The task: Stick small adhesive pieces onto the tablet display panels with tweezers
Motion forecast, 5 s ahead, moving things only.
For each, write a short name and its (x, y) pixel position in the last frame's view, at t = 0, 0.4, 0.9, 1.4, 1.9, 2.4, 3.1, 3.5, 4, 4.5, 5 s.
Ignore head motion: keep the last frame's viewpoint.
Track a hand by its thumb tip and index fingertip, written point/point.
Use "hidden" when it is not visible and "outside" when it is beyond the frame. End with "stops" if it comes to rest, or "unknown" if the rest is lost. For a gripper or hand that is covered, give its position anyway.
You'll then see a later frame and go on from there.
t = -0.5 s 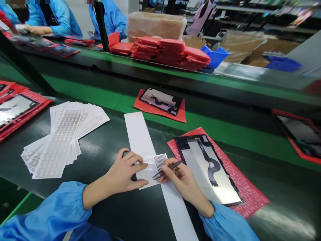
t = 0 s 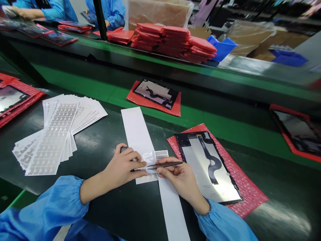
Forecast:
black tweezers: (165, 165) (164, 166) (163, 166) (206, 144) (207, 145) (206, 145) (206, 145) (205, 145) (208, 145) (185, 175) (187, 172)
white backing strip with small dark adhesive strips: (171, 199) (171, 199) (171, 199) (171, 199) (171, 199) (171, 199) (171, 199) (171, 199) (171, 199) (178, 204) (177, 206)
left hand: (146, 173)/(146, 165) (147, 174)/(146, 166) (147, 176)/(145, 163) (168, 175)/(173, 167) (177, 161)/(185, 155) (178, 161)/(186, 154) (181, 170)/(185, 154) (183, 178)/(187, 152) (184, 173)/(186, 150) (169, 183)/(165, 175) (171, 188)/(167, 175)
right hand: (157, 169)/(158, 163) (157, 172)/(158, 166) (154, 171)/(157, 167) (200, 144)/(211, 136) (199, 144)/(209, 139) (198, 145)/(210, 141) (198, 145)/(210, 141) (197, 147)/(209, 141) (203, 149)/(209, 141) (177, 182)/(179, 173) (182, 175)/(184, 169)

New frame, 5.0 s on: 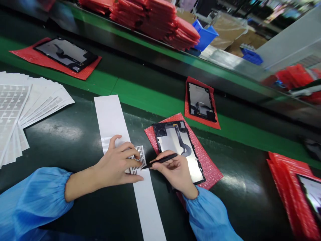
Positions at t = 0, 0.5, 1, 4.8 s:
black tweezers: (160, 161) (177, 136) (177, 137) hidden
tablet display panel on red bubble wrap: (201, 102) (201, 102) (201, 102) (181, 108)
left hand: (143, 179)/(140, 166) (159, 164)/(162, 153) (157, 163)/(161, 153) (169, 105)/(163, 109)
right hand: (154, 165)/(157, 159) (170, 140)/(173, 136) (170, 141)/(172, 137) unknown

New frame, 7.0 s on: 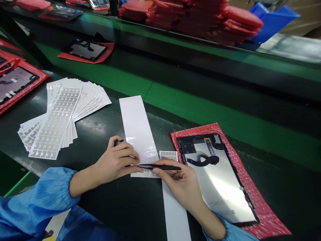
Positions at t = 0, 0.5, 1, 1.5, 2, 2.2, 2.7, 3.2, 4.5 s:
black tweezers: (160, 167) (170, 162) (211, 148) (212, 151) (211, 151) (211, 151) (211, 151) (210, 150) (195, 168)
white backing sheet with gray adhesive pieces: (139, 135) (143, 137) (149, 134) stops
left hand: (140, 170)/(139, 162) (142, 175)/(139, 161) (179, 168)/(182, 163) (178, 167)/(182, 162) (178, 167)/(181, 162) (178, 167)/(181, 162) (180, 169)/(184, 161) (182, 179)/(189, 158) (175, 174)/(171, 165)
right hand: (153, 171)/(153, 165) (171, 164)/(173, 158) (209, 148)/(215, 133) (208, 152)/(215, 137) (207, 151)/(214, 137) (207, 150)/(213, 136) (206, 151)/(213, 137) (205, 151)/(213, 137) (191, 175)/(192, 166)

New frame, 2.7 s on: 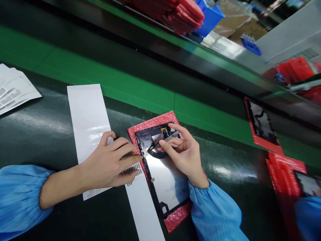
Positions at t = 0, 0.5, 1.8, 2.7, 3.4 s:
black tweezers: (166, 141) (165, 140) (152, 162) (165, 145) (164, 145)
left hand: (137, 168)/(141, 158) (139, 178)/(146, 153) (133, 175)/(129, 165) (135, 185)/(141, 164) (137, 189)/(143, 164)
right hand: (161, 142)/(168, 126) (160, 142)/(168, 126) (149, 170)/(149, 161) (162, 149)/(163, 143) (160, 150)/(161, 144)

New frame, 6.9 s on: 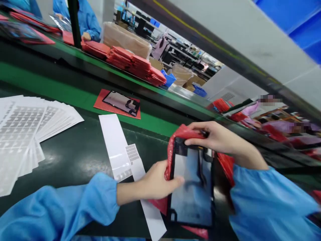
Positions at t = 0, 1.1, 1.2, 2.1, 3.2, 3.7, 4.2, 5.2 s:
black tweezers: hidden (143, 161) (144, 162) (142, 162) (140, 161) (169, 144) (166, 141) (165, 141)
tablet display panel on red bubble wrap: (192, 182) (165, 156) stops
white backing sheet with gray adhesive pieces: (115, 146) (116, 143) (116, 143) (114, 142) (114, 140) (117, 143) stops
left hand: (184, 177)/(181, 167) (123, 172)/(125, 160) (129, 171)/(129, 160) (127, 171)/(127, 162) (128, 170)/(127, 162) (138, 181)/(134, 167) (153, 156)/(154, 151) (152, 155)/(154, 151)
right hand: (185, 140)/(184, 134) (143, 160)/(141, 162) (145, 156)/(143, 160) (139, 166)/(139, 160) (138, 164)/(139, 160) (166, 145)/(170, 143) (165, 141)/(169, 137) (163, 141)/(167, 137)

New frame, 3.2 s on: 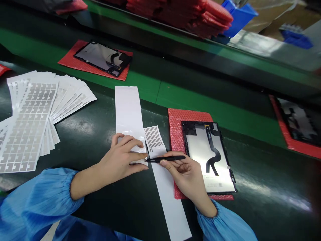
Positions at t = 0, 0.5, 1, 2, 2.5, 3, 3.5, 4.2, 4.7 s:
black tweezers: (166, 159) (222, 143) (213, 134) (212, 134) (212, 134) (212, 134) (209, 147) (177, 145) (176, 145)
left hand: (147, 168)/(147, 157) (159, 188)/(156, 167) (186, 153)/(189, 147) (185, 152)/(189, 148) (186, 152)/(187, 140) (188, 159)/(190, 138) (180, 161)/(185, 140) (158, 150)/(155, 145) (160, 151)/(155, 147)
right hand: (162, 163)/(163, 156) (217, 144)/(222, 140) (212, 134)/(219, 127) (208, 134)/(215, 126) (208, 134)/(215, 126) (211, 133)/(216, 124) (204, 149)/(204, 143) (173, 150)/(175, 142) (172, 150)/(173, 142)

